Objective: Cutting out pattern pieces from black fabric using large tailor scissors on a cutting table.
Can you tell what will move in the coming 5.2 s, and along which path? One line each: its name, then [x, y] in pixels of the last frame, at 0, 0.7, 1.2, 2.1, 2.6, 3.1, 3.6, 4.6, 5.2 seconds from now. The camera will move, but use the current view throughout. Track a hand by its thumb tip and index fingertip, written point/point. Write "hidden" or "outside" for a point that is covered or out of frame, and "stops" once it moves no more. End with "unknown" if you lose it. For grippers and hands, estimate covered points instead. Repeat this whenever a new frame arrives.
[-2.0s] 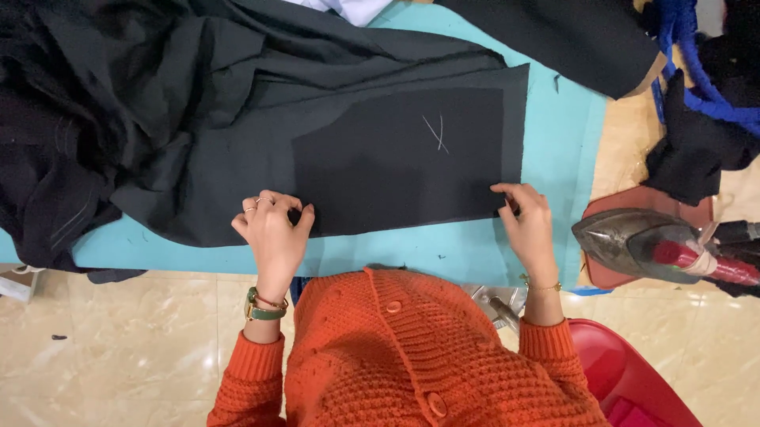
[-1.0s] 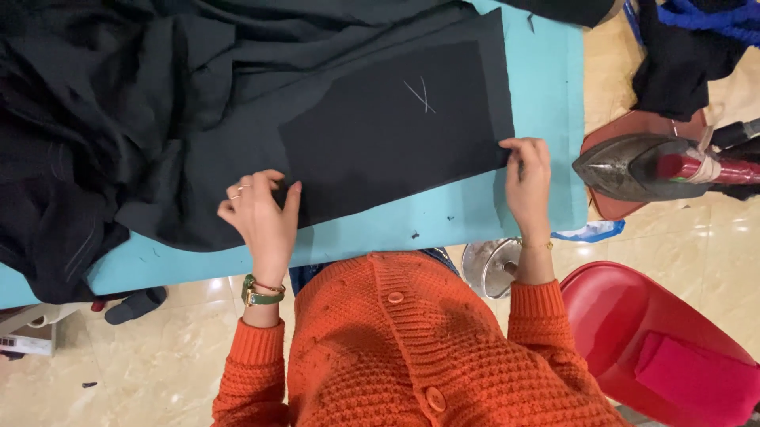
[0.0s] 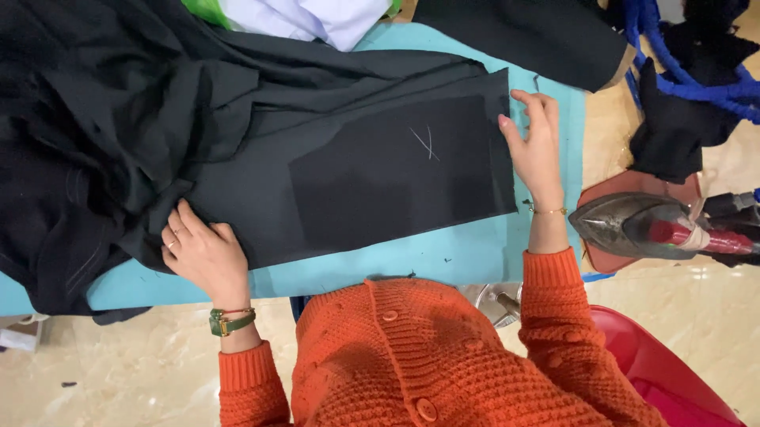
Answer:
large black fabric: [178, 130] [157, 183] [157, 183] [157, 183] [157, 183] [184, 130] [191, 128] [180, 133] [180, 133]
left hand: [211, 228]/[182, 204] [289, 224]/[279, 230] [299, 213]/[288, 244] [292, 179]/[285, 187] [379, 200]/[369, 162] [419, 176]/[411, 133] [422, 174]/[416, 130] [424, 175]/[418, 131] [412, 181]/[397, 136]
right hand: [502, 117]/[512, 94] [466, 153]/[480, 129] [466, 155]/[478, 134] [467, 154]/[481, 132] [504, 153]/[520, 130] [505, 81]/[519, 54] [465, 154]/[470, 149] [477, 123]/[491, 130] [477, 121]/[500, 100]

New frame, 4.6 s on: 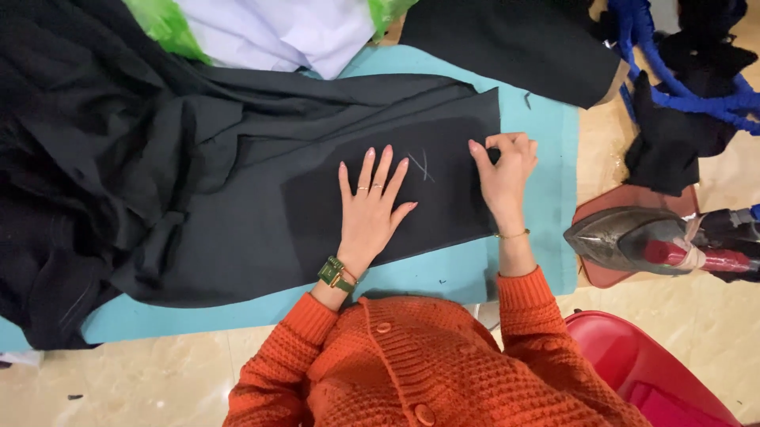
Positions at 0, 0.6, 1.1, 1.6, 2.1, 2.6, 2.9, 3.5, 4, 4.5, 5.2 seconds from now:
large tailor scissors: hidden hidden hidden hidden hidden hidden hidden hidden [683, 61] [581, 148] [553, 285]
smaller black cloth: [513, 45] [513, 45] [513, 45] [513, 45] [501, 9] hidden hidden hidden hidden hidden hidden
left hand: [418, 202]/[410, 159] [405, 207]/[389, 164] [299, 222]/[262, 191] [340, 227]/[313, 193] [338, 228]/[311, 193] [336, 225]/[309, 189] [336, 224]/[309, 189] [336, 227]/[311, 193] [334, 228]/[306, 196] [305, 260]/[276, 231] [468, 197]/[474, 168]
right hand: [470, 145]/[484, 152] [470, 146]/[492, 125] [531, 166]/[548, 149] [513, 132]/[537, 105] [508, 34]/[527, 27] outside outside/[583, 15] outside outside [615, 202]/[634, 183] [553, 308]/[528, 305]

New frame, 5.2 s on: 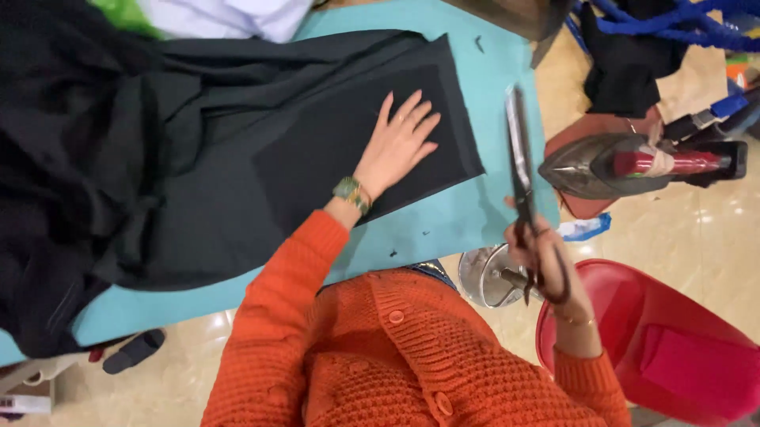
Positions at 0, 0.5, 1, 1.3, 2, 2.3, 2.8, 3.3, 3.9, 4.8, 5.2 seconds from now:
large tailor scissors: [525, 202] [514, 219] [521, 238] [508, 223] [497, 221] [487, 201] [479, 188] [472, 159] [470, 147] [468, 142] [477, 137]
left hand: [437, 146]/[438, 116] [422, 76]/[423, 54] [452, 223]/[461, 190] [459, 219]/[463, 181] [457, 216]/[463, 175] [457, 214]/[464, 176] [456, 212]/[464, 174] stops
right hand: [528, 223]/[506, 229] [540, 231]/[495, 249] [560, 250]/[511, 277] [527, 225]/[482, 237] [499, 227]/[477, 216] [499, 202]/[468, 212] [488, 191]/[466, 209] [473, 167]/[463, 197] [469, 154]/[459, 180] [469, 147]/[459, 176] [476, 142]/[471, 176]

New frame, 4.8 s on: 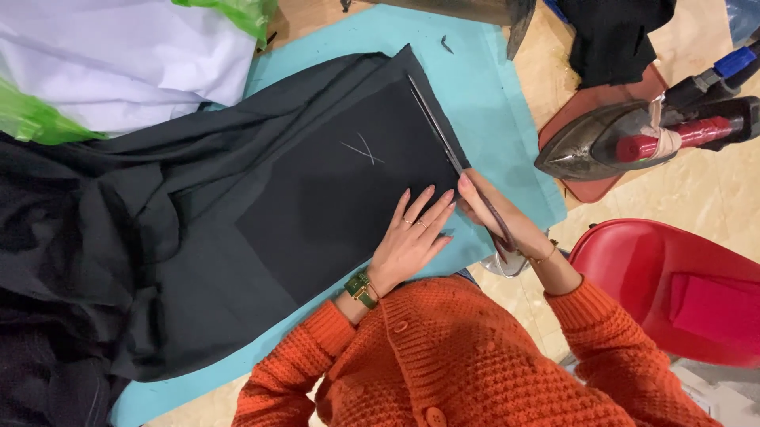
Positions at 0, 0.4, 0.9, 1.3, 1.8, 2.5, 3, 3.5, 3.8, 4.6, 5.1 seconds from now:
large tailor scissors: [456, 164] [464, 161] [506, 100] [509, 67] [464, 56] [468, 46] [465, 51] [467, 50] [451, 56] [424, 66] [415, 70]
left hand: [454, 234]/[456, 201] [455, 234]/[456, 202] [457, 235]/[452, 201] [415, 167]/[383, 130] [398, 155]/[353, 122] [398, 155]/[357, 122] [398, 154]/[360, 120] [398, 155]/[362, 120] [395, 153]/[354, 122] [365, 167]/[316, 145] [364, 167]/[316, 146]
right hand: [457, 172]/[453, 198] [464, 170]/[465, 200] [517, 115]/[522, 133] [533, 79]/[536, 83] [498, 57]/[460, 66] [509, 35]/[470, 47] [501, 51]/[461, 59] [504, 54]/[464, 52] [487, 54]/[447, 62] [461, 63]/[423, 71] [449, 69]/[414, 74]

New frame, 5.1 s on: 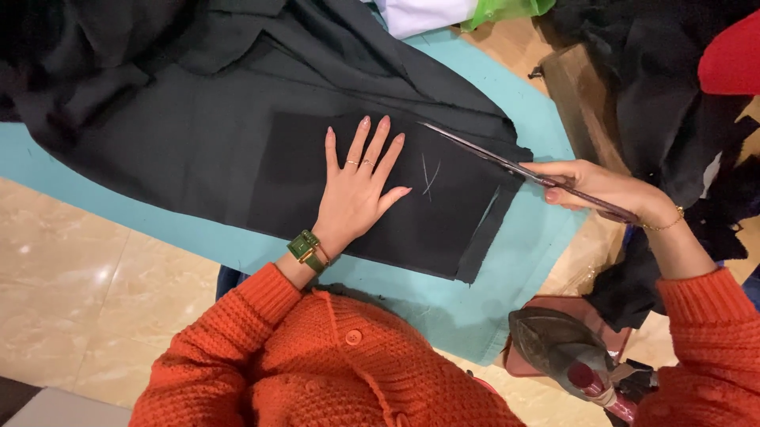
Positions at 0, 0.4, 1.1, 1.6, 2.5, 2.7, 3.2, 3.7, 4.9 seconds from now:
large tailor scissors: [519, 170] [498, 162] [480, 150] [477, 148] [506, 187] [475, 260] [306, 347] [162, 347] [180, 269]
left hand: [413, 188]/[403, 135] [402, 180]/[385, 127] [393, 176]/[370, 125] [389, 177]/[366, 125] [382, 179]/[362, 129] [354, 193]/[341, 145] [207, 225]/[217, 206] [176, 211]/[188, 211] [161, 209]/[171, 212]
right hand: [542, 198]/[514, 170] [528, 190]/[498, 159] [505, 176]/[476, 149] [498, 172]/[475, 143] [528, 239]/[492, 188] [515, 329]/[492, 279] [335, 396]/[320, 361] [136, 402]/[156, 335] [175, 293]/[151, 298]

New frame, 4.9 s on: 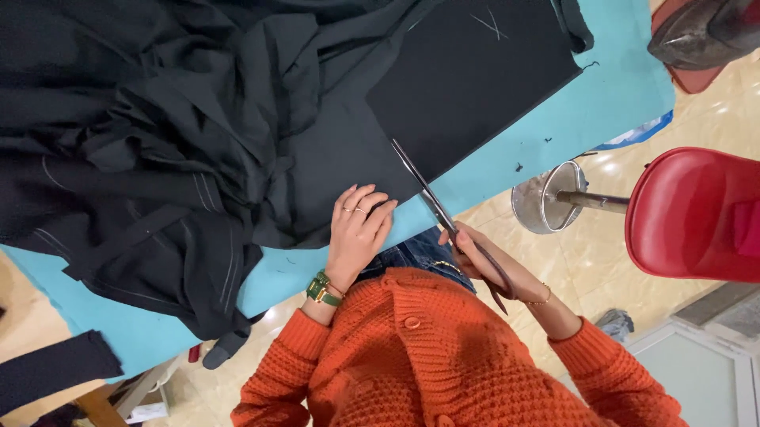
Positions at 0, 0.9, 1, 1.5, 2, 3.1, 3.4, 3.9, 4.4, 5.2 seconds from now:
large black fabric: [220, 125] [220, 125] [220, 125] [192, 103] [206, 120] [147, 76] [144, 73] [135, 69] [129, 66] [130, 63]
large tailor scissors: [443, 216] [423, 188] [421, 185] [459, 203] [469, 228] [339, 187] [320, 171] [312, 151] [311, 148] [322, 138]
left hand: [387, 208]/[395, 202] [382, 208]/[390, 202] [381, 209]/[389, 202] [288, 179]/[280, 168] [354, 183]/[342, 166] [305, 130]/[309, 132] [302, 130]/[307, 131] [285, 118]/[291, 104] [285, 119]/[290, 106] [281, 117]/[282, 102]
right hand: [461, 224]/[445, 252] [426, 190]/[432, 221] [426, 189]/[430, 219] [483, 218]/[455, 239] [494, 245]/[460, 255] [361, 194]/[315, 199] [325, 179]/[292, 176] [307, 156]/[280, 159] [307, 151]/[285, 158] [323, 137]/[297, 144]

